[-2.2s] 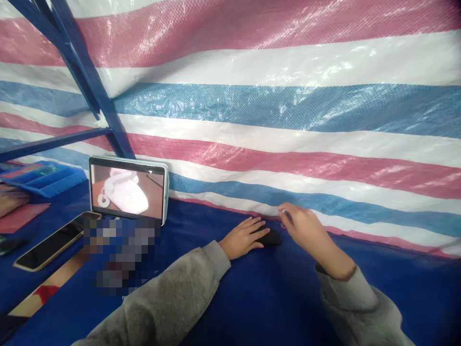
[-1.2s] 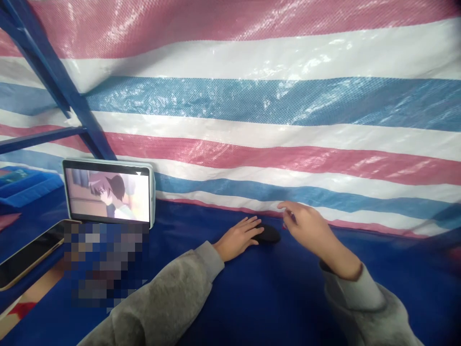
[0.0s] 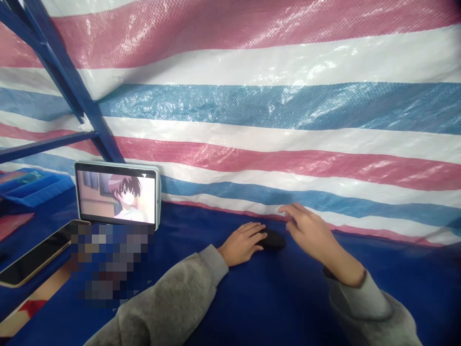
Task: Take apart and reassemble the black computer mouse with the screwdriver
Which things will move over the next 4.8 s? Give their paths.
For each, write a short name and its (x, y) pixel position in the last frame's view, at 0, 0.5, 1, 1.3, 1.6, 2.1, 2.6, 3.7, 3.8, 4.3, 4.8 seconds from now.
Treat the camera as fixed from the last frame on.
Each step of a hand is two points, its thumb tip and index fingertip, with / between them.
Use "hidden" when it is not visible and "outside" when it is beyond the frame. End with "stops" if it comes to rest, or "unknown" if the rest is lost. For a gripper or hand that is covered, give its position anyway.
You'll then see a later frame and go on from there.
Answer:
right hand: (292, 218)/(280, 211) (291, 215)/(279, 211) (289, 214)/(280, 214) (295, 220)/(276, 213) (292, 221)/(276, 214) (295, 225)/(274, 215) (290, 220)/(277, 213) (287, 217)/(286, 211) (286, 219)/(281, 211) (290, 217)/(289, 218) (288, 215)/(289, 212)

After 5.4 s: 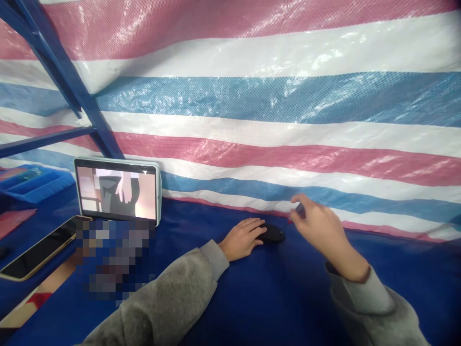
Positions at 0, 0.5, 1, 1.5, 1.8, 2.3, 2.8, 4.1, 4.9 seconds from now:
black computer mouse: (270, 234) (264, 229) (261, 228) (262, 236) (262, 238) (260, 240) (260, 243) stops
small red and blue screwdriver: (292, 216) (269, 252) (258, 261) (258, 256) stops
black mouse top shell: hidden hidden (261, 226) (262, 232) (261, 234) (260, 227) (259, 222) (261, 216) (261, 216)
green and brown circuit board: hidden hidden hidden hidden hidden (258, 239) (258, 239) (266, 228) (266, 227)
left hand: (264, 242)/(267, 231) (259, 237)/(264, 222) (257, 226)/(259, 220) (255, 226)/(259, 223) (257, 250)/(262, 221) (253, 225)/(256, 217) (247, 220)/(250, 210) (261, 231)/(264, 221) (257, 229)/(266, 219)
right hand: (296, 210)/(293, 203) (279, 247)/(270, 244) (269, 258)/(263, 259) (265, 241)/(264, 225) (264, 243)/(264, 226) (271, 231)/(270, 220) (273, 231)/(269, 218) (269, 234)/(270, 220) (271, 234)/(272, 223)

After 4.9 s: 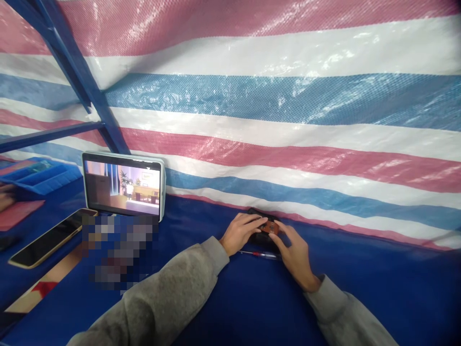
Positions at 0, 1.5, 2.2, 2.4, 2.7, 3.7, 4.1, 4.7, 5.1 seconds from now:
right hand: (273, 234)/(274, 223) (275, 233)/(273, 228) (276, 233)/(274, 235) (275, 233)/(274, 236) (276, 233)/(274, 237) (276, 233)/(273, 235) (277, 234)/(274, 237) (277, 234)/(277, 234) (277, 234)/(277, 234)

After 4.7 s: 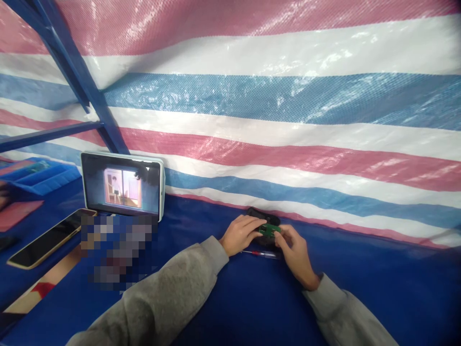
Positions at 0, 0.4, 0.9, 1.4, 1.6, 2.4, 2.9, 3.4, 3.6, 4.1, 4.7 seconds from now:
left hand: (263, 234)/(267, 222) (263, 233)/(267, 222) (263, 233)/(267, 222) (264, 233)/(268, 221) (263, 233)/(267, 221) (262, 232)/(266, 219) (264, 235)/(268, 225) (260, 239)/(260, 231) (259, 237)/(259, 230) (258, 236)/(260, 228) (258, 236)/(258, 231)
right hand: (276, 233)/(277, 233) (276, 233)/(276, 233) (276, 232)/(276, 235) (277, 233)/(275, 235) (277, 232)/(275, 234) (274, 235)/(272, 223) (276, 234)/(279, 249) (284, 230)/(277, 239) (284, 231)/(277, 239) (283, 231)/(276, 239) (280, 227)/(277, 222)

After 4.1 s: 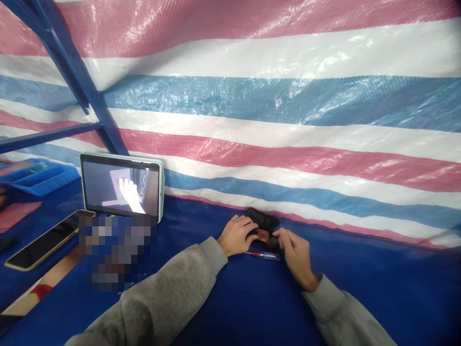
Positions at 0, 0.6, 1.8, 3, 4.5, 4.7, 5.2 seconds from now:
black computer mouse: (264, 242) (265, 244) (265, 241) (265, 239) (264, 230) (264, 232) (260, 232)
black mouse top shell: (262, 218) (264, 220) (272, 216) (265, 232) (264, 224) (266, 229) (261, 229)
left hand: (257, 236)/(259, 229) (257, 237)/(257, 232) (259, 236)/(258, 228) (262, 252)/(263, 215) (258, 228)/(256, 213) (260, 233)/(263, 218) (261, 236)/(264, 221)
right hand: (282, 232)/(275, 239) (279, 228)/(276, 222) (284, 226)/(284, 224) (271, 241)/(270, 222) (273, 235)/(269, 220) (269, 233)/(266, 226) (276, 264)/(276, 256)

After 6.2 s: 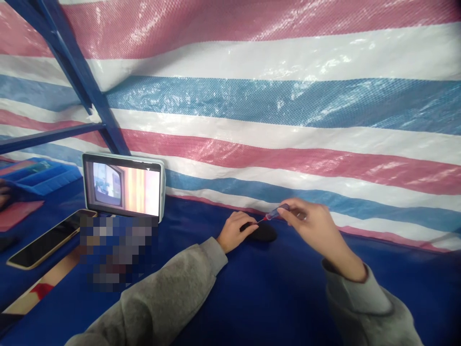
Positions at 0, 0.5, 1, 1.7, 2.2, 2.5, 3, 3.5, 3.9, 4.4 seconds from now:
small red and blue screwdriver: (271, 215) (272, 215) (270, 212) (279, 207) (284, 215) (283, 216) (281, 219) stops
left hand: (259, 226)/(258, 225) (256, 225)/(257, 225) (251, 217)/(251, 217) (255, 219)/(257, 210) (265, 243)/(266, 223) (265, 243)/(266, 223) (265, 243)/(266, 222) (265, 244)/(267, 223) stops
right hand: (280, 208)/(280, 211) (282, 209)/(283, 211) (285, 204)/(284, 207) (292, 199)/(292, 204) (286, 206)/(287, 212) (284, 207)/(286, 215) (281, 208)/(284, 216) stops

